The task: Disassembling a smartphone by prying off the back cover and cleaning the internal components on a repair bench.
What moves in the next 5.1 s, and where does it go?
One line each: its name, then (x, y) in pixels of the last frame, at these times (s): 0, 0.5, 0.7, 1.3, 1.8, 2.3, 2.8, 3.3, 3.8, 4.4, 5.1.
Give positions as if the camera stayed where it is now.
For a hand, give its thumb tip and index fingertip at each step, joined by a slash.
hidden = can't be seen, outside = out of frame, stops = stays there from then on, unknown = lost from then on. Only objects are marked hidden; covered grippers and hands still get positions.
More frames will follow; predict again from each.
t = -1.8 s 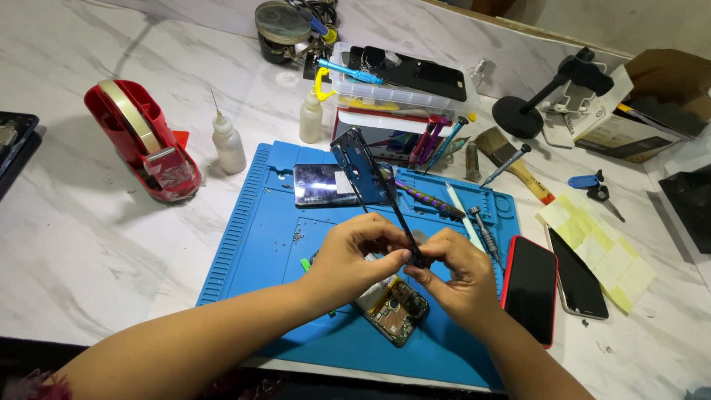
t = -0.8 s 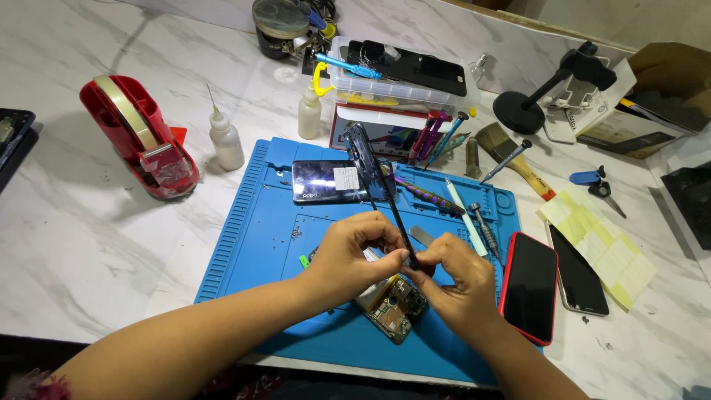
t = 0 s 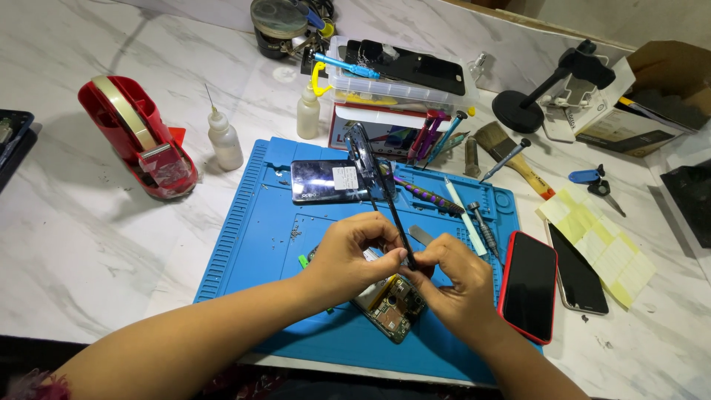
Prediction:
black phone housing frame: (382, 192) (381, 193) (381, 192) (395, 191) (394, 192) (400, 189) (405, 188) (385, 192) (407, 165) (402, 193) (464, 186)
left hand: (404, 255)/(399, 255) (399, 250)/(395, 254) (401, 245)/(399, 247) (407, 250)/(406, 246) (402, 248)/(404, 247) (405, 249)/(403, 249) (399, 254)/(393, 255) (391, 230)/(385, 240) (365, 187)/(358, 158) (381, 216)/(376, 167) (405, 281)/(417, 189)
right hand: (400, 269)/(410, 263) (397, 270)/(406, 265) (398, 266)/(408, 261) (403, 261)/(415, 256) (403, 264)/(415, 262) (407, 259)/(416, 257) (406, 262)/(411, 258) (402, 267)/(412, 265) (459, 212)/(458, 213) (393, 256)/(453, 188) (433, 238)/(494, 177)

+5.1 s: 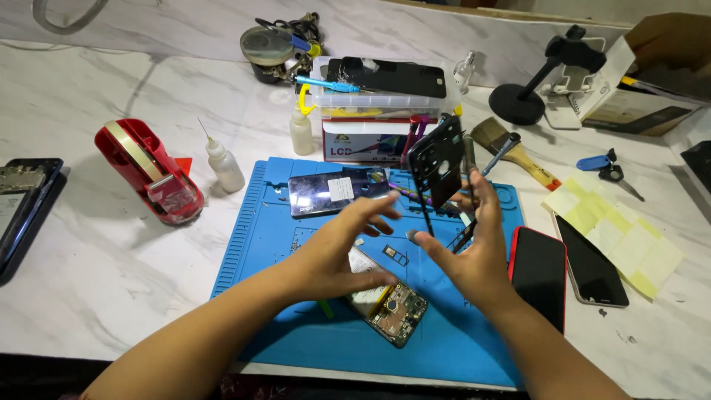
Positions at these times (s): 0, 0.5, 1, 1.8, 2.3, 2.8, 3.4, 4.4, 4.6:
black phone housing frame: (447, 187) (454, 186) (448, 188) (457, 180) (502, 167) (461, 182) (421, 198) (377, 232) (376, 232)
opened phone with exposed battery and circuit board: (374, 291) (377, 296) (376, 299) (369, 302) (378, 214) (379, 233) (379, 240) stops
left hand: (392, 285)/(393, 195) (356, 338)/(393, 277) (359, 340)/(384, 270) (363, 294)/(374, 284) (364, 218)/(360, 208) (371, 231)/(370, 201) (370, 244)/(373, 213) (322, 198)/(370, 189) (323, 197)/(372, 193)
right hand: (421, 240)/(476, 175) (426, 238)/(482, 175) (423, 241)/(477, 176) (431, 233)/(484, 172) (454, 218)/(530, 165) (432, 234)/(488, 178) (405, 249)/(441, 189) (370, 282)/(399, 206) (369, 285)/(398, 209)

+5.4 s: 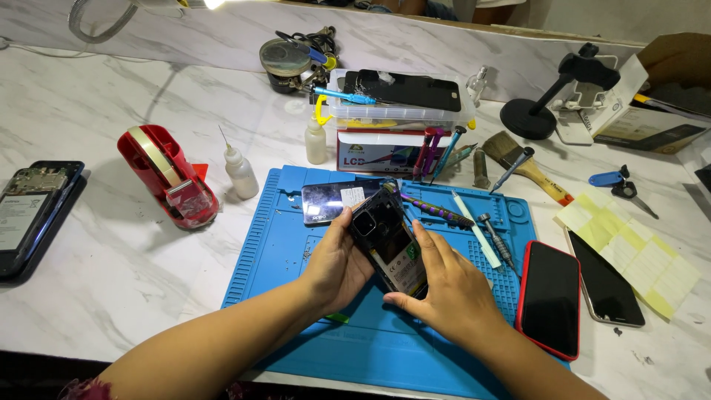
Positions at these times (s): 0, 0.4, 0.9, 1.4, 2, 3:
black phone housing frame: (392, 246) (394, 247) (425, 233) (456, 213) hidden (410, 238)
opened phone with exposed battery and circuit board: (391, 253) (393, 254) (390, 254) (396, 273) (402, 280) (413, 286)
left hand: (349, 210)/(385, 203) (353, 208)/(387, 203) (352, 210)/(379, 210) (369, 220)/(392, 215) (382, 245)/(401, 225) (411, 294)/(420, 242)
right hand: (384, 299)/(416, 220) (384, 309)/(414, 225) (411, 277)/(443, 205) (441, 251)/(487, 186) (432, 291)/(428, 229) (436, 289)/(430, 266)

